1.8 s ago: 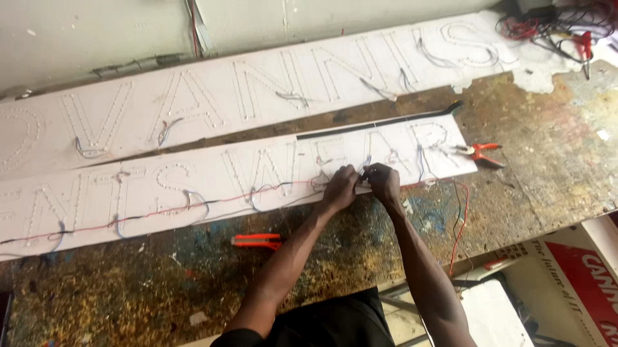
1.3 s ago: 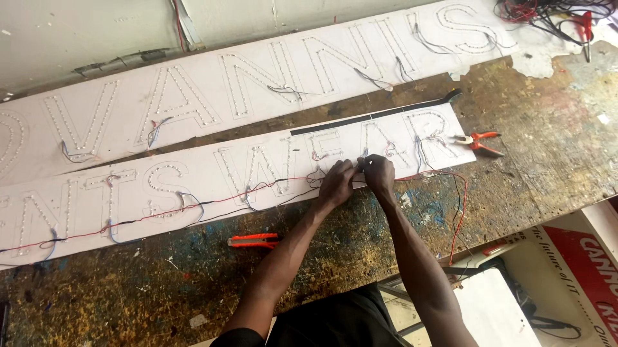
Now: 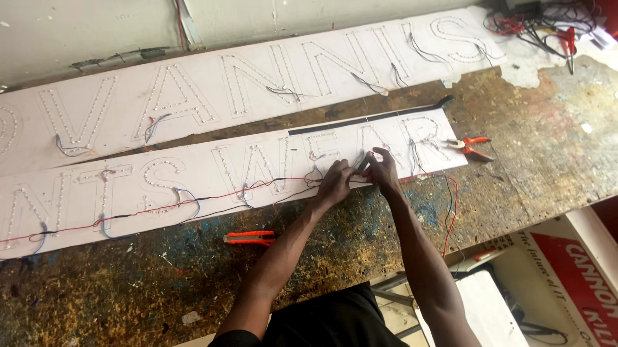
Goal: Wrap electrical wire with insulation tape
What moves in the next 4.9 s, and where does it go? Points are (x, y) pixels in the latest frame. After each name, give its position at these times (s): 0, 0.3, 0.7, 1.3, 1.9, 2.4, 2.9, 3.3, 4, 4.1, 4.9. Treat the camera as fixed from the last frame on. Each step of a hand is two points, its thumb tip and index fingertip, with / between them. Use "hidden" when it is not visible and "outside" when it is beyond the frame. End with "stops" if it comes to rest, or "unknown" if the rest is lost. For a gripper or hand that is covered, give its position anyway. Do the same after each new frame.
right hand: (368, 150)/(373, 148) (363, 175)/(370, 147) (359, 172)/(363, 157) (361, 170)/(355, 173) (361, 164)/(356, 163) (360, 156)/(360, 157) (365, 159)/(368, 151) (366, 175)/(366, 159) (360, 183)/(362, 164) (361, 183)/(363, 164) (363, 166)/(360, 170)

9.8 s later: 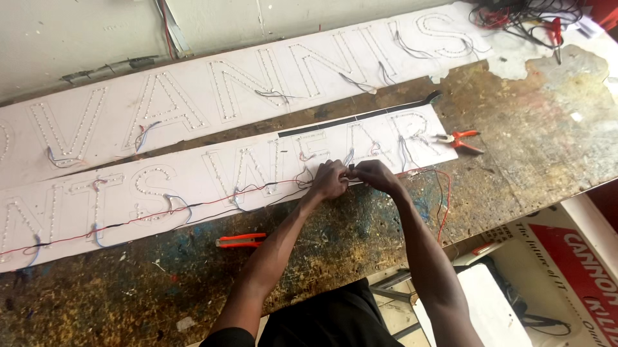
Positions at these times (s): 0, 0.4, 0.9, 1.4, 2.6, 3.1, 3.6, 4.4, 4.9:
left hand: (348, 180)/(348, 180) (347, 171)/(348, 170) (348, 176)/(353, 175) (349, 166)/(350, 171) (342, 181)/(352, 169) (347, 177)/(355, 165) (349, 178)/(353, 176) (349, 169)/(352, 171) (338, 174)/(343, 159)
right hand: (353, 173)/(351, 174) (352, 166)/(353, 173) (354, 166)/(352, 165) (359, 169)/(364, 164) (351, 178)/(349, 177) (354, 176)/(353, 178) (358, 176)/(352, 175) (348, 181)/(352, 173) (345, 178)/(343, 178)

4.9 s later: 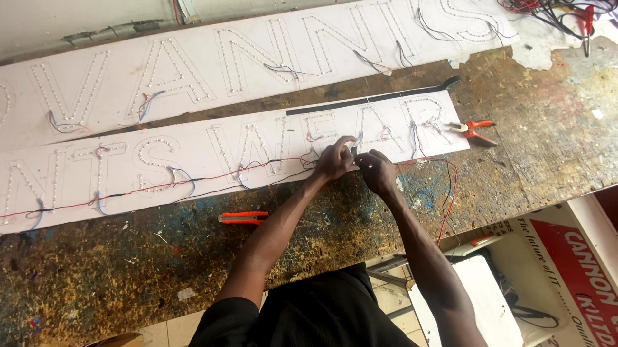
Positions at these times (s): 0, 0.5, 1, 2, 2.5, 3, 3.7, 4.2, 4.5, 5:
left hand: (350, 156)/(357, 141) (349, 162)/(360, 152) (355, 165)/(358, 163) (354, 160)/(349, 165) (349, 164)/(353, 153) (347, 166)/(355, 161) (356, 168)/(357, 162) (357, 164)/(352, 164) (353, 164)/(354, 165) (351, 167)/(353, 164)

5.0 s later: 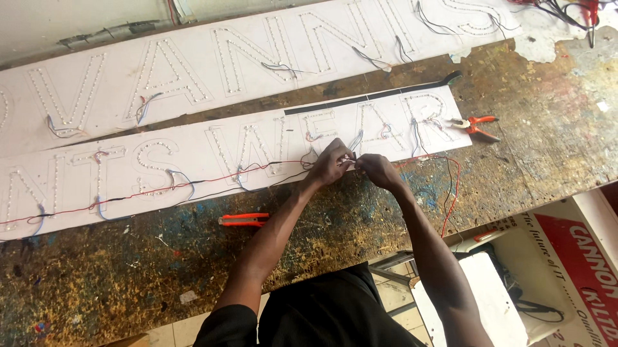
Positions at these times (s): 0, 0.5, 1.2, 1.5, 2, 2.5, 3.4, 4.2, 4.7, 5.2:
left hand: (350, 162)/(353, 159) (356, 165)/(353, 164) (352, 162)/(354, 146) (357, 161)/(355, 163) (359, 158)/(356, 160) (359, 157)/(358, 159) (355, 154)/(353, 159) (360, 152)/(357, 156) stops
right hand: (355, 162)/(353, 165) (359, 164)/(359, 165) (359, 155)/(354, 155) (357, 159)/(356, 166) (358, 165)/(357, 167) (365, 160)/(362, 163) (363, 158)/(360, 156) (369, 152)/(366, 155) stops

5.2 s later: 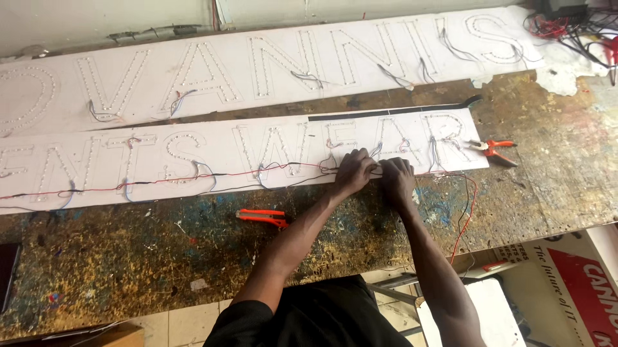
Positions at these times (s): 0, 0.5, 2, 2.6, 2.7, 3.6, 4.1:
thin black electrical wire: (377, 173) (377, 165) (352, 173) stops
left hand: (378, 167)/(373, 168) (373, 167)/(369, 169) (312, 123)/(313, 117) stops
right hand: (381, 168)/(379, 165) (429, 159)/(422, 159) (390, 170)/(382, 163) stops

